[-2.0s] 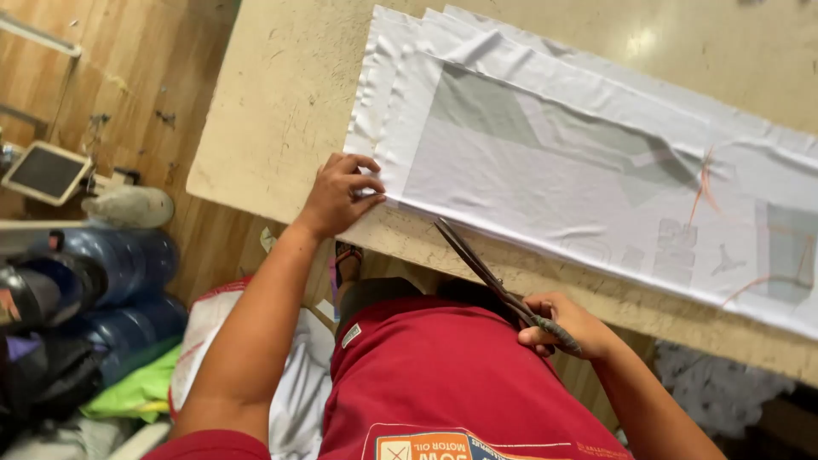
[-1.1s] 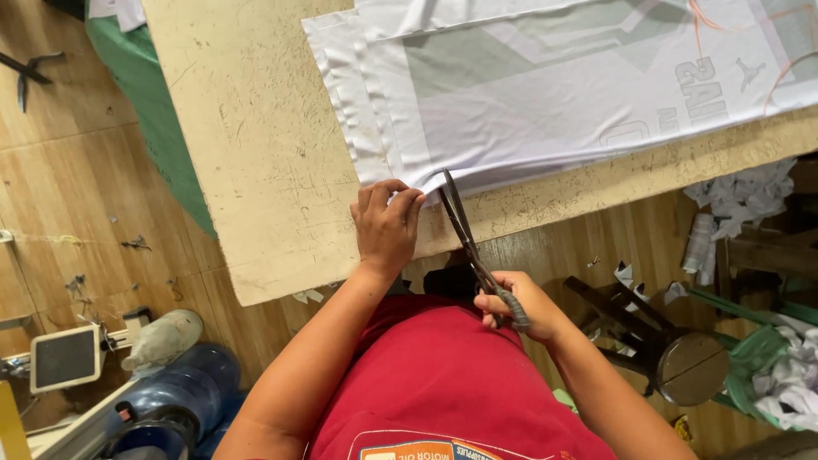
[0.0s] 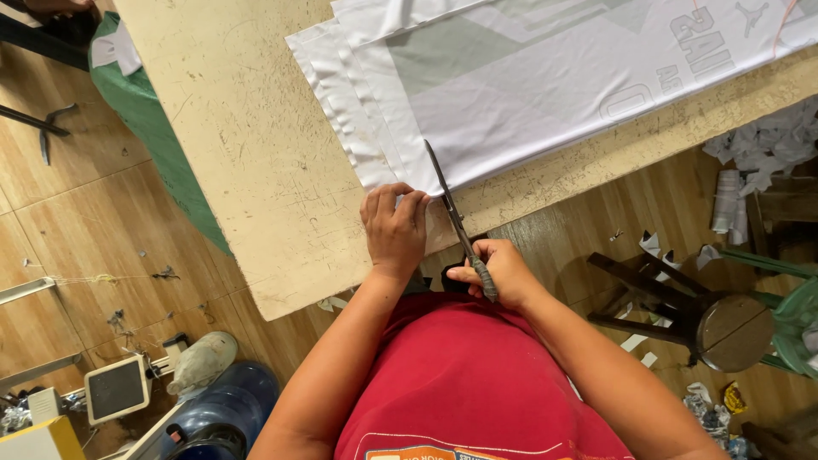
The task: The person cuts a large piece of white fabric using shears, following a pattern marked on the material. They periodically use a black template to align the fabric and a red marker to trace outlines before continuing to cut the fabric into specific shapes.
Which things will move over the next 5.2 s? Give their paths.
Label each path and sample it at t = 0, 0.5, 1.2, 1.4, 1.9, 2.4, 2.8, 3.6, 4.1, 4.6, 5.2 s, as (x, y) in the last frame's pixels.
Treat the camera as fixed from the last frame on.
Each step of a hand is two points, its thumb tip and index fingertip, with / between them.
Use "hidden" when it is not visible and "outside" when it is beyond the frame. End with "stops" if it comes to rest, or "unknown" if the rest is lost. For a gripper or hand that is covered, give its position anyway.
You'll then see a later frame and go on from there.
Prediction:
large metal shears: (460, 233) (444, 187) (429, 147) (427, 142) (417, 116) (436, 116) (574, 226) (742, 290) outside outside outside
long white fabric offcut strip: (394, 115) (391, 114) (385, 113) (383, 108) (381, 110) (390, 119) outside outside outside outside (805, 72)
left hand: (427, 196)/(421, 200) (429, 195)/(421, 198) (422, 195)/(417, 195) (424, 195)/(418, 196) (426, 194)/(418, 197) (395, 187)/(403, 193) outside (407, 3)/outside outside outside (808, 68)/outside
right hand: (446, 275)/(465, 273) (433, 231)/(453, 233) (419, 193)/(441, 193) (413, 178)/(438, 187) (405, 158)/(433, 164) (430, 139)/(444, 164) (590, 267)/(577, 271) (746, 324)/(715, 333) unknown

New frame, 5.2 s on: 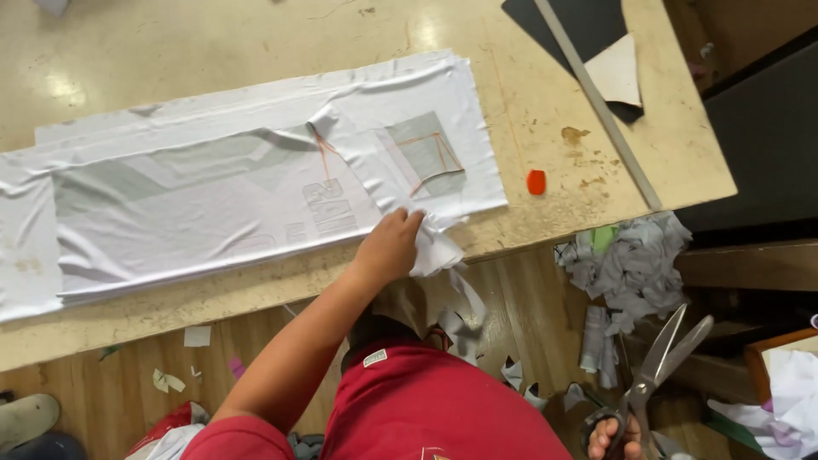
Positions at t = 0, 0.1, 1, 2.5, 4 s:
large metal shears: (639, 391) (637, 411) (746, 443) (636, 404) (597, 399)
long white fabric offcut strip: (428, 243) (436, 248) (639, 380) (607, 368) (645, 276)
left hand: (401, 243)/(421, 216) (413, 266)/(425, 234) (646, 368)/(645, 358) (640, 318)/(643, 326) (729, 249)/(704, 237)
right hand: (634, 446)/(609, 428) outside/(609, 443) (660, 429)/(668, 436) (578, 417)/(607, 423) (604, 443)/(571, 435)

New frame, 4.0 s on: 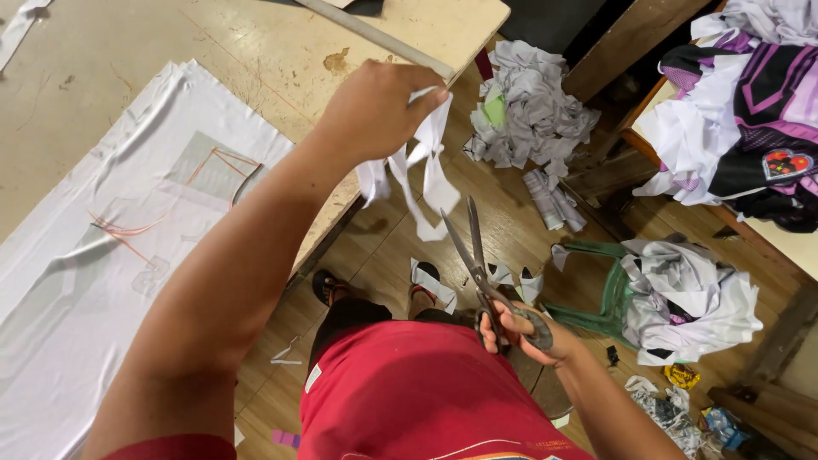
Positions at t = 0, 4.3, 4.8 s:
large metal shears: (483, 281) outside (128, 156)
long white fabric offcut strip: (415, 160) outside outside
left hand: (447, 88)/(439, 87) outside outside
right hand: (501, 316)/(484, 324) outside unknown

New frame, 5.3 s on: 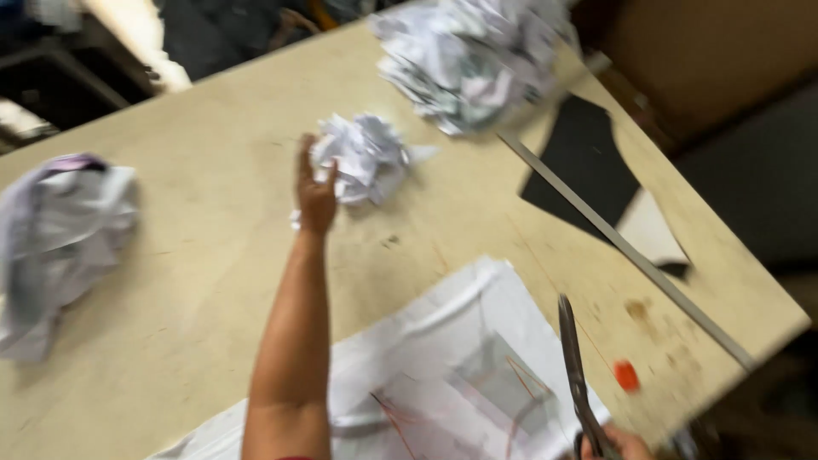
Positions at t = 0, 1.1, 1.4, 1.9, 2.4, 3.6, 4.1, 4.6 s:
large metal shears: (579, 390) (698, 250) (704, 261) (719, 288) (719, 288) (711, 269) (714, 249) (552, 390)
white and grey printed jersey panel: (396, 437) (396, 437) (396, 437) (396, 437) outside outside stops
left hand: (334, 162)/(310, 138) (552, 434)/(520, 406) (559, 436)/(525, 405) (440, 442)/(438, 441) (350, 404)/(351, 394) (405, 423)/(383, 412) (406, 431)/(377, 413) (415, 438)/(362, 408)
right hand: (582, 457)/(588, 453) (701, 281)/(710, 267) (684, 285)/(687, 273) (527, 364)/(536, 355) (511, 369)/(520, 353) (720, 279)/(730, 274) (744, 268)/(729, 274) (599, 433)/(597, 389)

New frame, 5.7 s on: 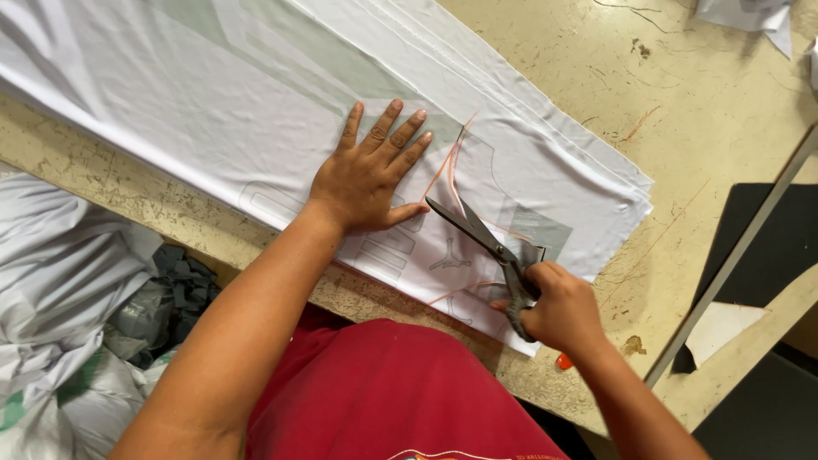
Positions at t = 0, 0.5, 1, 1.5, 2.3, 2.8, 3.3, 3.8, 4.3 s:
large metal shears: (504, 256) (482, 248) (474, 246) (461, 253) (445, 240) (434, 218) (431, 217) (583, 285) (638, 311)
left hand: (431, 209)/(432, 134) (431, 213)/(431, 135) (430, 211)/(431, 135) (432, 210)/(433, 133) (426, 190)/(432, 126) stops
right hand: (491, 307)/(529, 287) (463, 300)/(499, 286) (454, 302)/(484, 299) (434, 298)/(460, 307) (412, 275)/(442, 288) (396, 245)/(422, 263) (390, 245)/(415, 263) (515, 287)/(522, 304) (609, 322)/(626, 318)

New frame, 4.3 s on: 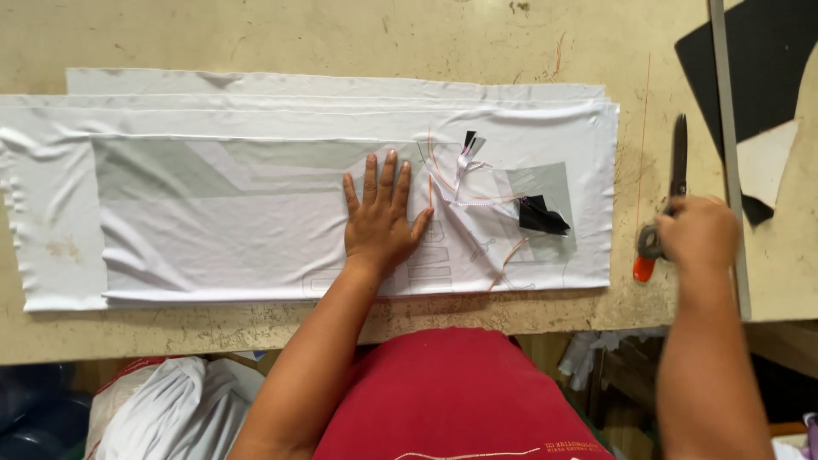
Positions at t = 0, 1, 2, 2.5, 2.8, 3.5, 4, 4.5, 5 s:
white and grey printed jersey panel: (320, 220) (320, 220) (320, 220) (298, 223) (304, 225) (304, 225) (304, 225) (304, 225) (294, 228)
small white template: (764, 161) (764, 161) (764, 161) (764, 161) (764, 161) (769, 153) outside (717, 222) (717, 222)
black pattern template: (748, 70) (748, 70) (748, 70) (748, 70) (748, 70) (748, 70) (748, 70) (748, 70) (773, 99)
left hand: (430, 211)/(407, 161) (439, 213)/(414, 166) (416, 220)/(382, 180) (411, 254)/(404, 246) (484, 286)/(488, 280) (519, 295)/(515, 291) (481, 286)/(474, 280) (457, 279)/(456, 272) (415, 278)/(411, 258)
right hand: (656, 218)/(669, 207) (601, 345)/(593, 342) (528, 231)/(529, 216) (554, 262)/(557, 252) (675, 243)/(679, 242) (752, 177)/(777, 186) (814, 164)/outside (755, 216)/(750, 225) (745, 192)/(774, 201)

